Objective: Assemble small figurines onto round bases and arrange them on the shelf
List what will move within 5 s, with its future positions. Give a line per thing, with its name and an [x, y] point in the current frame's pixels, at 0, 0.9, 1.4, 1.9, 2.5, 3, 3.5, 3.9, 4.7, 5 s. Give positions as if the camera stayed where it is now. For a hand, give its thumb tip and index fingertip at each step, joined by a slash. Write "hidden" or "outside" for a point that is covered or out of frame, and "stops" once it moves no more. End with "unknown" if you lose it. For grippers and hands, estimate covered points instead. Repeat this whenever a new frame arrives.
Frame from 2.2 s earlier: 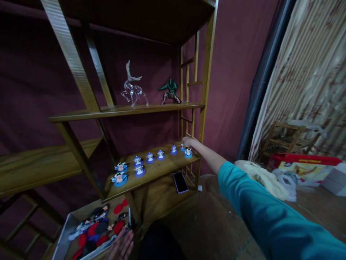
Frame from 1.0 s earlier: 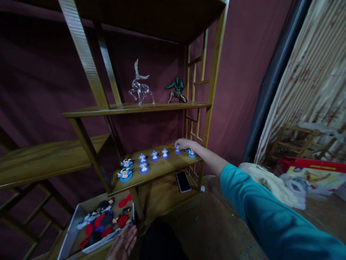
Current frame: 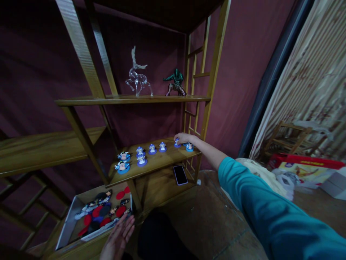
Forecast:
right hand: [179, 145]/[175, 141] [192, 149]/[187, 147] [191, 150]/[187, 148] [180, 142]/[176, 139] [178, 144]/[175, 142] [186, 144]/[183, 142] [185, 145]/[182, 142] [179, 144]/[175, 142] [163, 149]/[159, 146] [163, 148]/[160, 146]

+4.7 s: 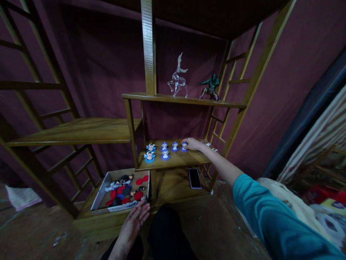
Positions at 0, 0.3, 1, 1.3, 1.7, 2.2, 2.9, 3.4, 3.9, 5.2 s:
left hand: [142, 209]/[144, 201] [142, 208]/[144, 201] [142, 209]/[144, 201] [143, 209]/[143, 200] [142, 208]/[143, 201] [142, 208]/[144, 200] [142, 207]/[144, 201] [142, 208]/[144, 201] [123, 215]/[123, 207] [98, 193]/[97, 190]
right hand: [185, 148]/[181, 145] [185, 147]/[182, 144] [184, 147]/[181, 143] [177, 146]/[174, 141] [176, 147]/[172, 144] [183, 146]/[180, 142] [187, 148]/[183, 145] [188, 147]/[184, 144] [168, 182]/[162, 180] [124, 196]/[120, 189]

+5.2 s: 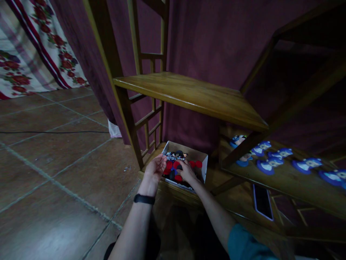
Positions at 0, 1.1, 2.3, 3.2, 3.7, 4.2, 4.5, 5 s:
round purple base: hidden [181, 166] [181, 161] [159, 156] [159, 156] [170, 159] [170, 160] [173, 162]
small purple and white figurine: hidden hidden hidden hidden [173, 157] [184, 162] stops
left hand: [162, 159]/[162, 155] [160, 158]/[160, 154] [163, 161]/[163, 157] [158, 158]/[158, 155] [157, 158]/[157, 156] [170, 162]/[169, 157] [169, 160]/[171, 156] [172, 157]/[176, 160]
right hand: [178, 170]/[177, 161] [187, 164]/[186, 162] [183, 161]/[184, 160] [169, 167]/[170, 159] [175, 161]/[174, 157] [187, 164]/[187, 160] [185, 163]/[184, 160] [184, 163]/[183, 158]

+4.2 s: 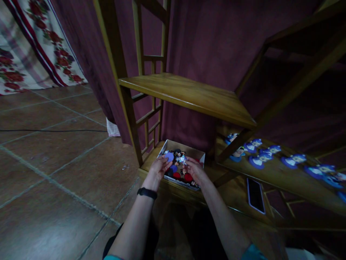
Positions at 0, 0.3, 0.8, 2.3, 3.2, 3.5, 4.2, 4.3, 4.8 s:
round purple base: [169, 157] [169, 157] [171, 159] [179, 160] stops
left hand: [169, 159]/[168, 155] [168, 158]/[169, 154] [171, 155]/[174, 157] [177, 156]/[179, 156] [177, 158]/[177, 157] stops
right hand: [185, 162]/[185, 158] [183, 161]/[183, 157] [183, 160]/[182, 155] [183, 161]/[181, 154] [183, 161]/[181, 154] [182, 160]/[180, 154] [182, 160]/[178, 156] [182, 160]/[178, 156] [182, 158]/[181, 151]

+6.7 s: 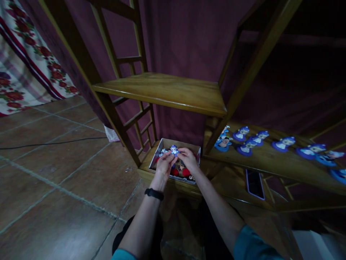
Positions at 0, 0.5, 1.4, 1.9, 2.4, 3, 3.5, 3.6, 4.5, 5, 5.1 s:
left hand: [174, 156]/[172, 152] [170, 154]/[168, 151] stops
right hand: [178, 154]/[178, 150] [176, 154]/[175, 152] [172, 156]/[172, 154] [173, 154]/[172, 148] [174, 152]/[172, 148] [172, 153]/[170, 148] [172, 152]/[171, 147] [173, 152]/[171, 147] [171, 154]/[170, 149] stops

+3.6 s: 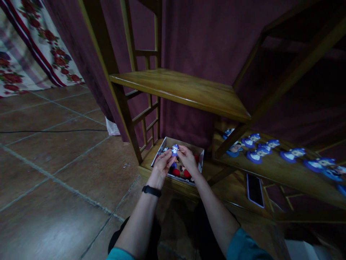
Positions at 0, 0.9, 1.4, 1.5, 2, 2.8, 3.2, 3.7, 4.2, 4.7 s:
round purple base: [175, 152] [173, 150] [173, 150] [174, 151] [174, 150] [175, 146] [173, 145] [174, 146] [175, 149] [175, 150]

